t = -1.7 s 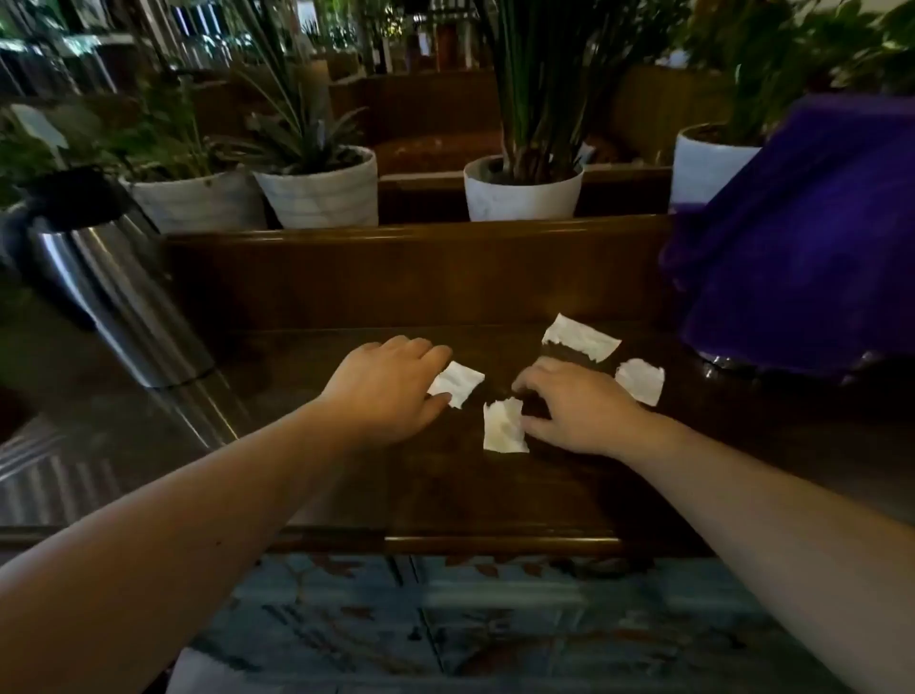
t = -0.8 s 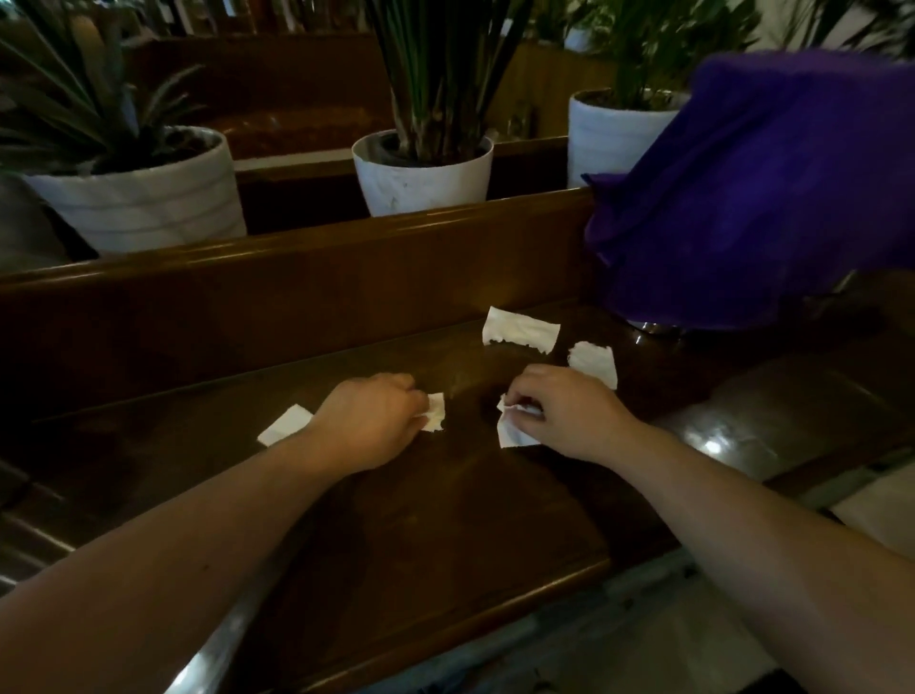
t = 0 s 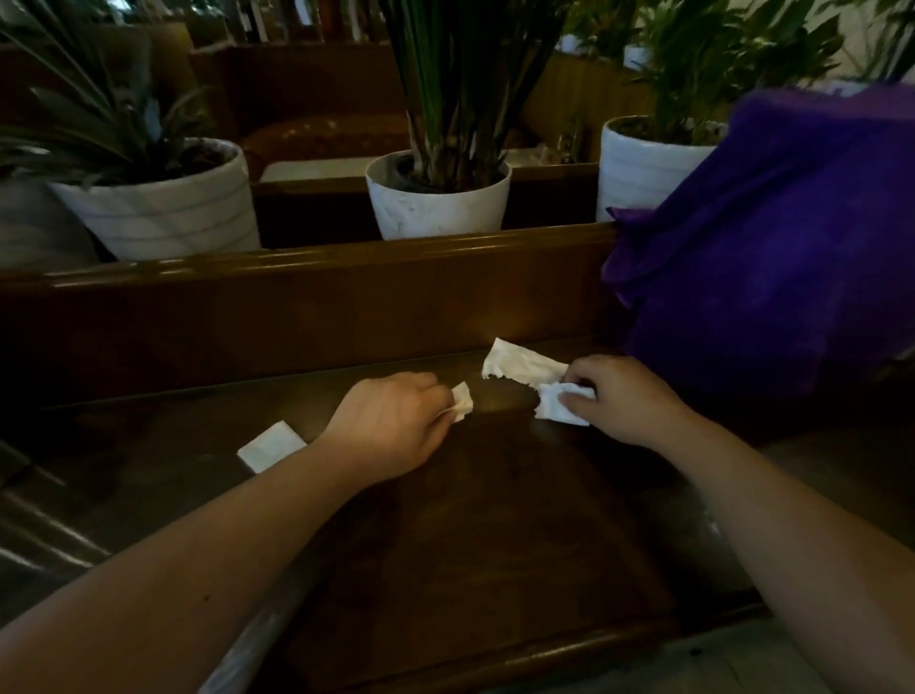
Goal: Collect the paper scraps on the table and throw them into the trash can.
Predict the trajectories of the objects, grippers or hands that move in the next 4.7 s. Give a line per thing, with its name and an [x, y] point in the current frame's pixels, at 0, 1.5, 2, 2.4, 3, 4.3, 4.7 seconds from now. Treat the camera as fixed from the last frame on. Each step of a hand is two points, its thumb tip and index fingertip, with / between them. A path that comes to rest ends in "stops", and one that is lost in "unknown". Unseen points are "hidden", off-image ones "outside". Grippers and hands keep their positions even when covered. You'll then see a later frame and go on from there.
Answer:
white paper scrap: [460, 401] [387, 400] [503, 480] outside outside outside hidden
white paper scrap: [563, 403] [513, 382] [611, 511] outside outside hidden hidden
long white paper scrap: [522, 365] [497, 369] [586, 480] outside outside hidden hidden
left hand: [457, 410]/[456, 399] [390, 399]/[383, 398] [506, 491]/[505, 483] outside outside outside outside
right hand: [560, 391]/[561, 390] [510, 373]/[511, 356] [598, 492]/[599, 473] outside outside outside outside

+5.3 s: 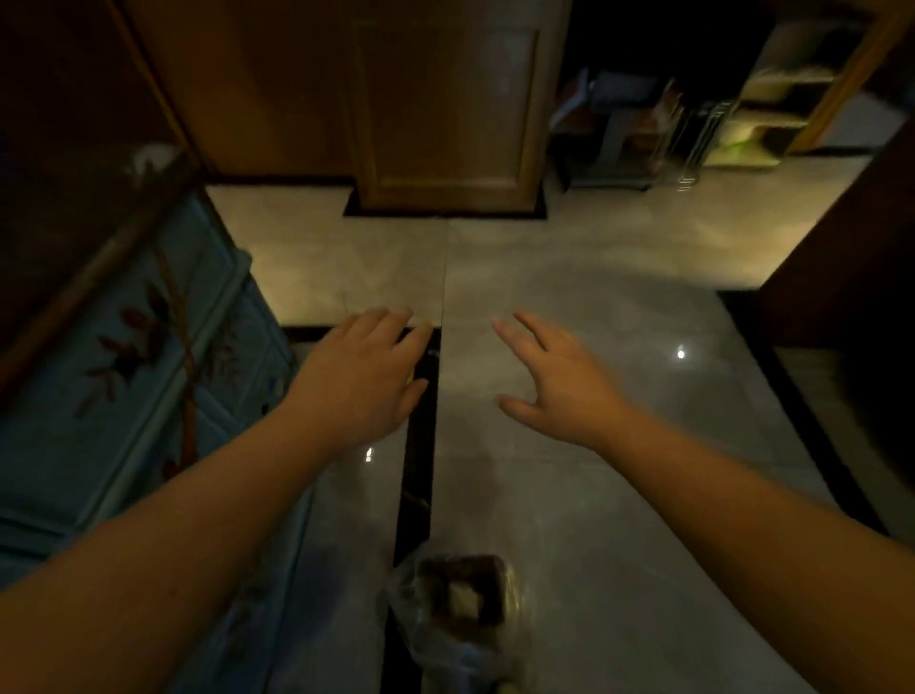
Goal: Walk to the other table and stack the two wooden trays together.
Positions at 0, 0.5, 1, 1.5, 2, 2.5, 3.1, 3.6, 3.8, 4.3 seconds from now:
left hand: [418, 395]/[415, 334] outside unknown
right hand: [495, 400]/[497, 315] outside unknown

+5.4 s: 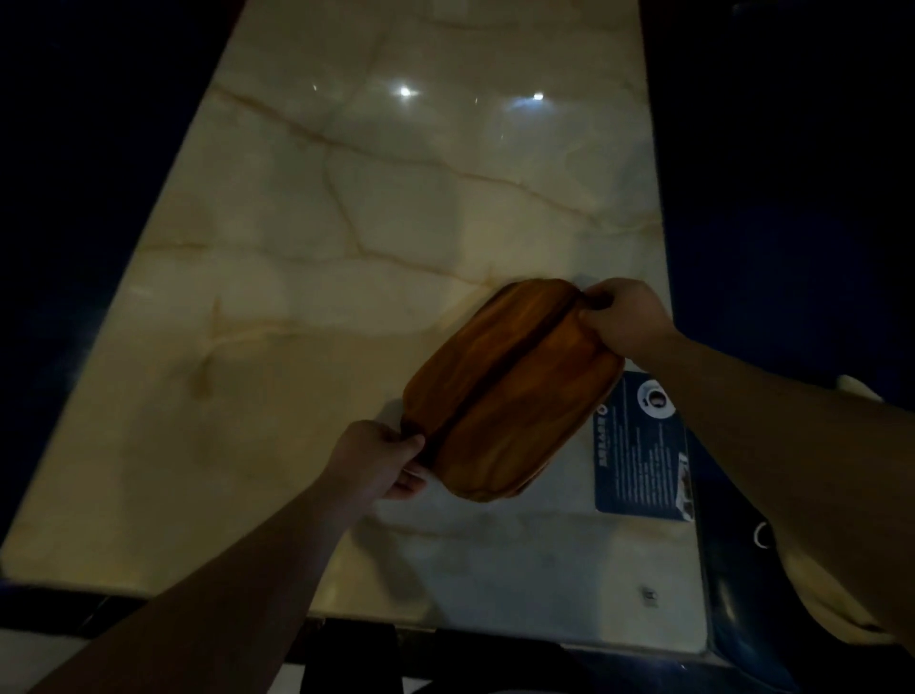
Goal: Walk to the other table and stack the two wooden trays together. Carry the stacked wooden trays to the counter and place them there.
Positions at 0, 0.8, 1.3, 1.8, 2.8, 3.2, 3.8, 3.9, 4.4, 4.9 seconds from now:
wooden tray with dark stripe: [512, 388] [510, 386] [507, 384] [401, 379] hidden hidden hidden hidden hidden hidden
left hand: [422, 437]/[416, 457] [440, 455]/[436, 478] [421, 444]/[411, 452] [262, 423]/[273, 416] unknown
right hand: [580, 308]/[581, 296] [566, 295]/[556, 281] [566, 296]/[567, 296] [498, 310]/[493, 314] unknown

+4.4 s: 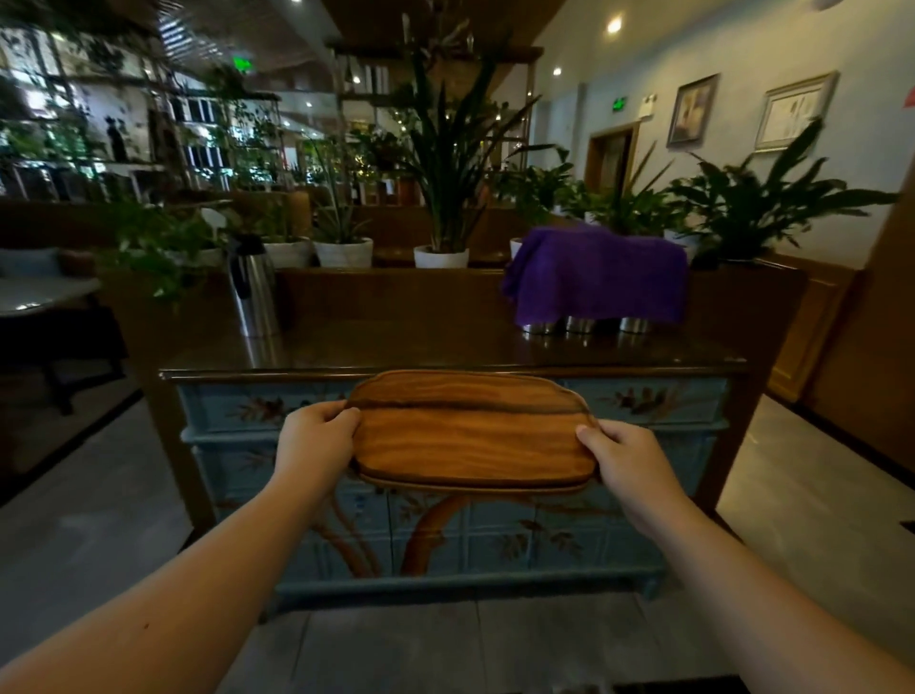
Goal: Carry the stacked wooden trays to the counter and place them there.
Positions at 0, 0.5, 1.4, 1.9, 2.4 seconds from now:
wooden tray with dark stripe: [470, 428] [416, 358] [403, 321] stops
plain brown wooden tray: [470, 488] [416, 394] [403, 343] [400, 345] hidden
left hand: [357, 405]/[365, 404] [340, 346]/[346, 346] [359, 320]/[360, 318] [363, 323]/[362, 322] [372, 316]/[372, 314]
right hand: [579, 418]/[561, 440] [484, 349]/[475, 363] [443, 313]/[443, 323] [440, 320]/[444, 328] [439, 316]/[446, 319]

